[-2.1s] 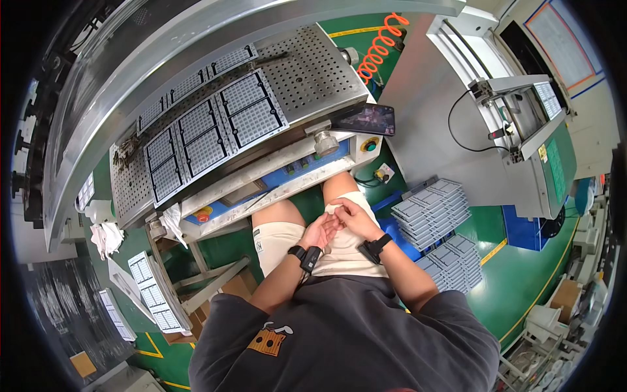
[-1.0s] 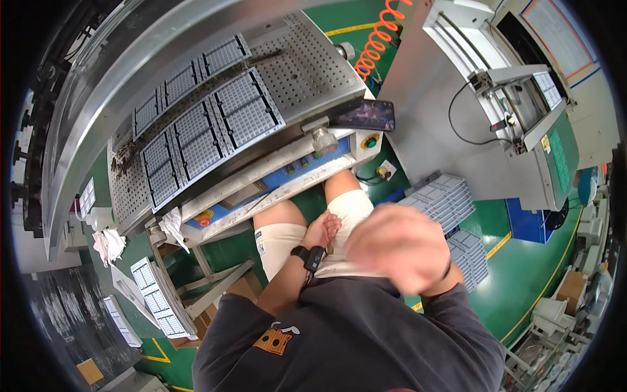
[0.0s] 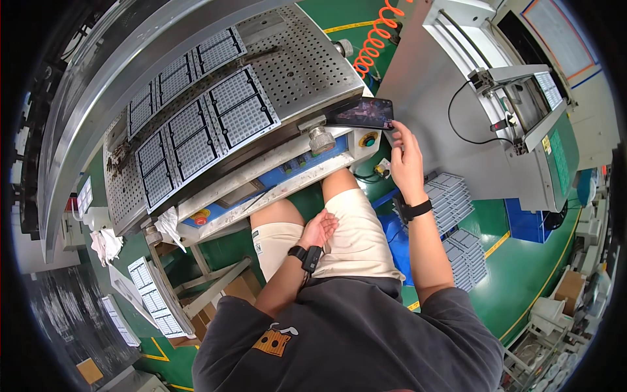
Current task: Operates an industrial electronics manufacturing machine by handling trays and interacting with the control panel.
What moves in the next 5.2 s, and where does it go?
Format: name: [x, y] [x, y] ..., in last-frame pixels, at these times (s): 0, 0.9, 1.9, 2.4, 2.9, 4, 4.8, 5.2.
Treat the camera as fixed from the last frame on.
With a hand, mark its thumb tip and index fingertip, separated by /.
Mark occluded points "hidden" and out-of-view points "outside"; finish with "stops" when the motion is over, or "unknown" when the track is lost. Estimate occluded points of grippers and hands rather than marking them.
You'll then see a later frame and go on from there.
left hand: [322, 209]/[330, 217] [323, 210]/[330, 217] [324, 210]/[331, 217] [309, 205]/[334, 215] [315, 208]/[337, 209] [340, 203]/[357, 199] [332, 202]/[371, 203] [337, 202]/[371, 202]
right hand: [400, 147]/[395, 124] [397, 148]/[393, 124] [373, 154]/[370, 134] [326, 218]/[319, 212] [314, 222]/[319, 227] [336, 200]/[329, 197] [370, 166]/[374, 150] [383, 141]/[384, 116]

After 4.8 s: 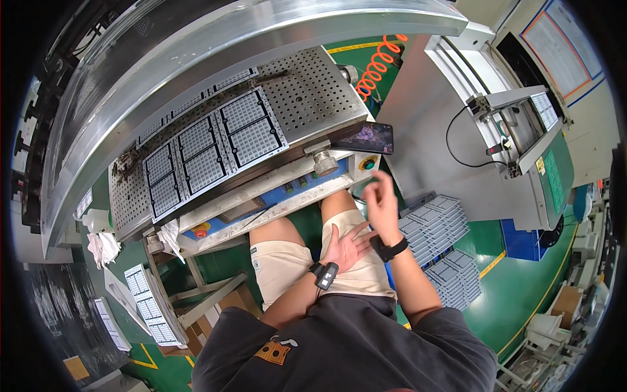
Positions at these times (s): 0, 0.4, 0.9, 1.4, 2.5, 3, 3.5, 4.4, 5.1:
right hand: [369, 189]/[374, 173] [383, 164]/[385, 140] [375, 161]/[374, 131] [379, 161]/[377, 135] [391, 171]/[393, 150] [387, 171]/[388, 150] [374, 162]/[368, 136] [347, 215]/[342, 208] [336, 225]/[336, 219]

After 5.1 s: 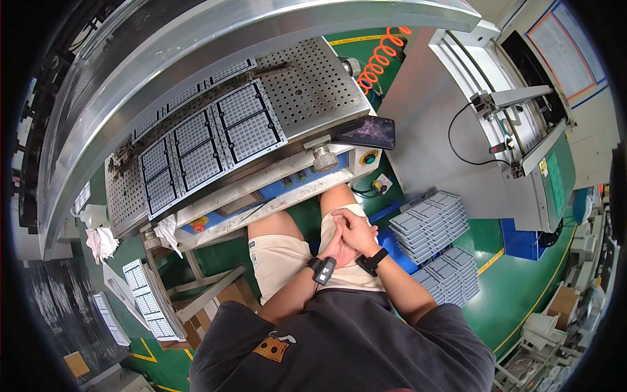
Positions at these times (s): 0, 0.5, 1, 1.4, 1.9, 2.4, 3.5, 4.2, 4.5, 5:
left hand: [336, 218]/[365, 217] [337, 222]/[362, 215] [342, 220]/[365, 219] [334, 217]/[365, 217] [333, 217]/[366, 219] [334, 216]/[367, 219] [314, 220]/[320, 219] stops
right hand: [335, 220]/[335, 213] [334, 221]/[335, 214] [335, 220]/[336, 215] [338, 221]/[335, 216] [338, 220]/[336, 214] [339, 219]/[335, 214] [362, 173]/[365, 154] [363, 153]/[367, 124] [368, 160]/[372, 128] [335, 202]/[333, 201]

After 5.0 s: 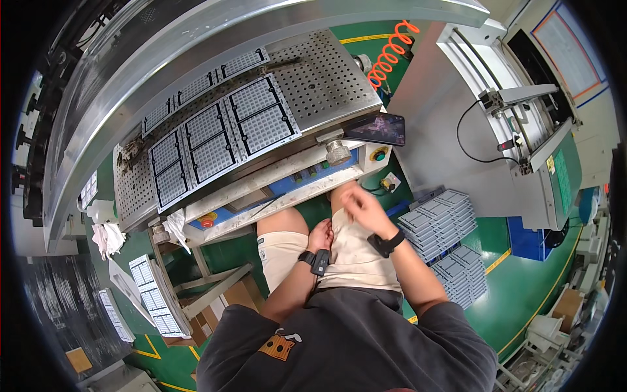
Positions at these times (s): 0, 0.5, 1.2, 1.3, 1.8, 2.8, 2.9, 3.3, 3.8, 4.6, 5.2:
left hand: [325, 220]/[331, 218] [331, 213]/[342, 226] [331, 209]/[352, 215] [331, 208]/[349, 219] [330, 208]/[340, 227] [332, 209]/[350, 218] stops
right hand: [345, 199]/[343, 198] [344, 215]/[339, 214] [345, 214]/[339, 213] [345, 214]/[339, 213] [344, 214]/[339, 213] [345, 213]/[340, 213] [346, 209]/[342, 206] [379, 159]/[383, 141] [379, 152]/[382, 126] [384, 152]/[386, 122] [378, 150]/[378, 122]

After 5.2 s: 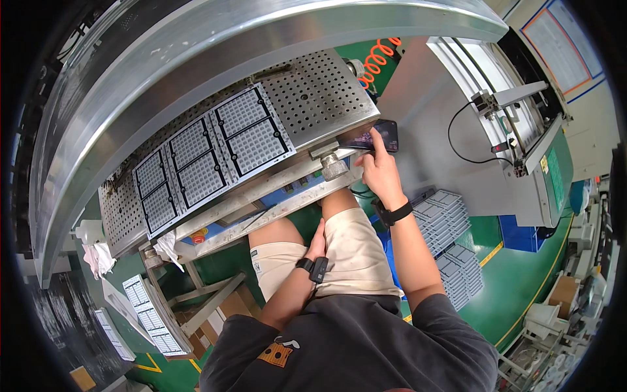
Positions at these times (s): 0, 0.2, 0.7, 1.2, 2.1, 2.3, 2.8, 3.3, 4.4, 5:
right hand: [370, 156]/[369, 127] [372, 158]/[372, 127] [367, 200]/[366, 177] [335, 238]/[330, 233] [336, 230]/[332, 229] [336, 230]/[332, 228] [337, 231]/[333, 229] [359, 205]/[361, 191] [394, 168]/[398, 143] [380, 166]/[380, 134]

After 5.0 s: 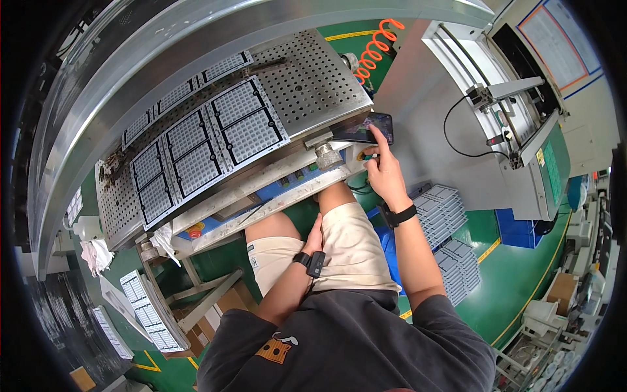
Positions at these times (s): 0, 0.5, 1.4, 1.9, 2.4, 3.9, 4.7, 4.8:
gray tray with three black-outlined grid panels: [448, 254] [448, 254] [448, 254] [448, 254] [448, 254] [440, 264] [346, 227] [337, 229]
left hand: [322, 213]/[339, 215] [321, 212]/[339, 215] [320, 212]/[341, 219] [320, 212]/[339, 218] [322, 212]/[340, 216] [332, 215]/[338, 213] [311, 247]/[321, 230] [302, 250]/[312, 233]
right hand: [375, 160]/[375, 127] [375, 159]/[375, 126] [335, 225]/[330, 222] [335, 222]/[330, 221] [347, 214]/[342, 212] [446, 265]/[445, 271] [385, 227]/[381, 222] [391, 195]/[390, 179]

